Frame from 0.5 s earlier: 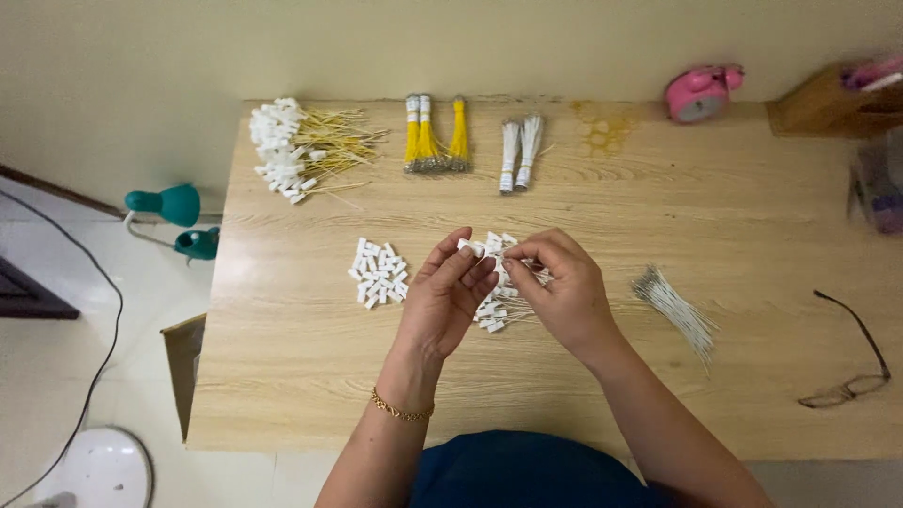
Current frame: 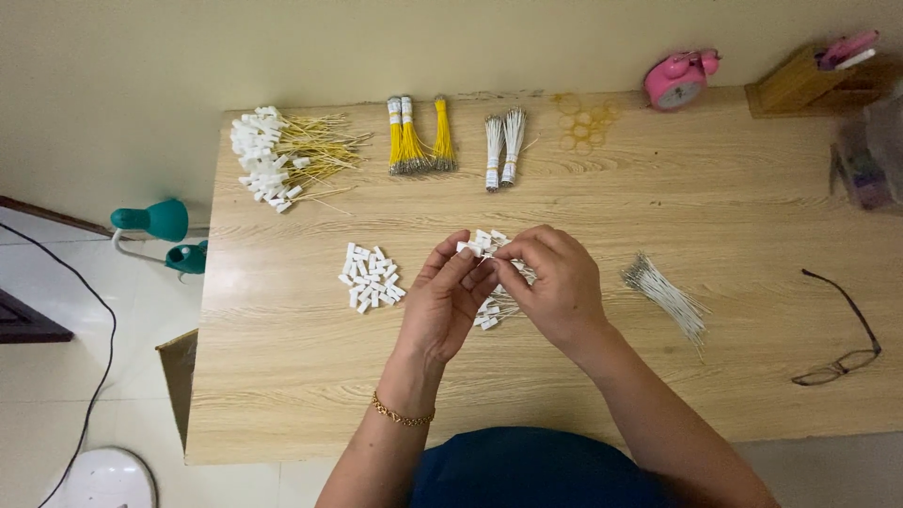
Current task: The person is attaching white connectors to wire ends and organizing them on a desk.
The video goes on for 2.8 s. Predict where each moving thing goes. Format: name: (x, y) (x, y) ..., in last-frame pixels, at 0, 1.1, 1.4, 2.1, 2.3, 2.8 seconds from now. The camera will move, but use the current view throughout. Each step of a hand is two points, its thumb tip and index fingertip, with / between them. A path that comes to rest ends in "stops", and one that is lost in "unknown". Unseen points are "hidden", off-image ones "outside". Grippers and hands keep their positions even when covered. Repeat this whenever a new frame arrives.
small white plastic connector: (466, 248) (477, 255) (467, 258) (465, 273) (466, 279) (474, 277)
left hand: (463, 251)/(465, 235) (479, 259)/(481, 246) (478, 260)/(474, 247) (482, 272)/(457, 252) (474, 282)/(461, 267) (473, 296)/(465, 281)
right hand: (496, 264)/(504, 258) (499, 267)/(505, 262) (494, 264)/(499, 260) (657, 272)/(666, 266) (659, 274)/(666, 273) (682, 264)/(685, 264)

